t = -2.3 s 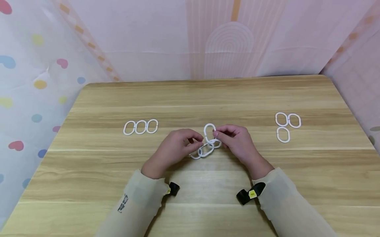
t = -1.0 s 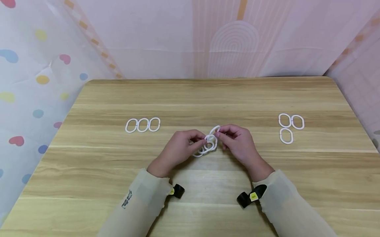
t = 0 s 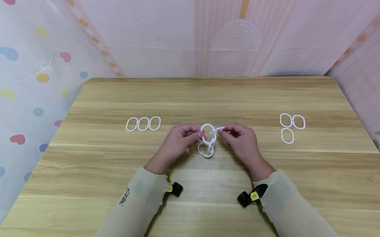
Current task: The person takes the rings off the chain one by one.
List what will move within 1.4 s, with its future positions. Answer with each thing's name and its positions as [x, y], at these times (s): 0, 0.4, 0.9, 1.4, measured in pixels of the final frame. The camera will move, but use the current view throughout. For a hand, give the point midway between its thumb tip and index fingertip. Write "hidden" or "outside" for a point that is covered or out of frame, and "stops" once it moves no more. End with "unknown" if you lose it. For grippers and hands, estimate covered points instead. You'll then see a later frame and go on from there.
white plastic ring: [217, 130] [218, 129] [220, 128] [224, 123]
right hand: [210, 131] [211, 130] [212, 129] [219, 124]

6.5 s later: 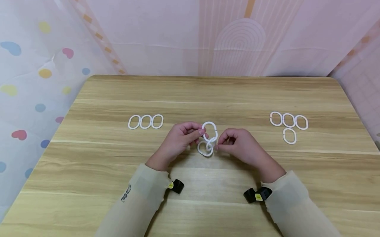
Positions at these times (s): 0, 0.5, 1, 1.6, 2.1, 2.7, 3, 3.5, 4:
white plastic ring: [210, 132] [209, 130] [207, 129] [207, 130] [207, 130] [206, 130] [203, 127] [186, 122] [175, 124]
white plastic ring: [210, 145] [210, 143] [208, 137] [211, 133] [217, 130] [220, 128] stops
white plastic ring: [205, 149] [203, 147] [203, 147] [208, 141] [214, 136] [215, 136] stops
left hand: [196, 131] [195, 131] [194, 129] [194, 130] [193, 129] [193, 129] [189, 127] [173, 122] [164, 123]
right hand: [207, 146] [199, 150] [203, 143] [208, 135] [214, 132] [216, 130] stops

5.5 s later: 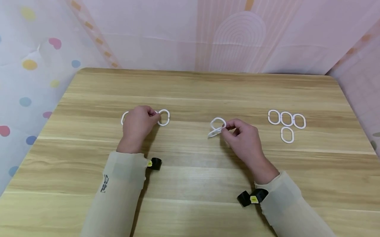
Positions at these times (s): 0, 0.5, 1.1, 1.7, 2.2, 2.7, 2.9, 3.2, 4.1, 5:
white plastic ring: [218, 124] [218, 124] [218, 124] [218, 124] [217, 124] [212, 126] [212, 126] [214, 126] [216, 130] [217, 132]
white plastic ring: [215, 132] [214, 132] [213, 133] [214, 133] [213, 133] [209, 134] [210, 133] [211, 133] [208, 131] [206, 131]
left hand: [149, 118] [149, 119] [156, 117] [178, 124] [195, 136] [200, 138] [198, 136] [198, 136] [194, 131] [192, 129]

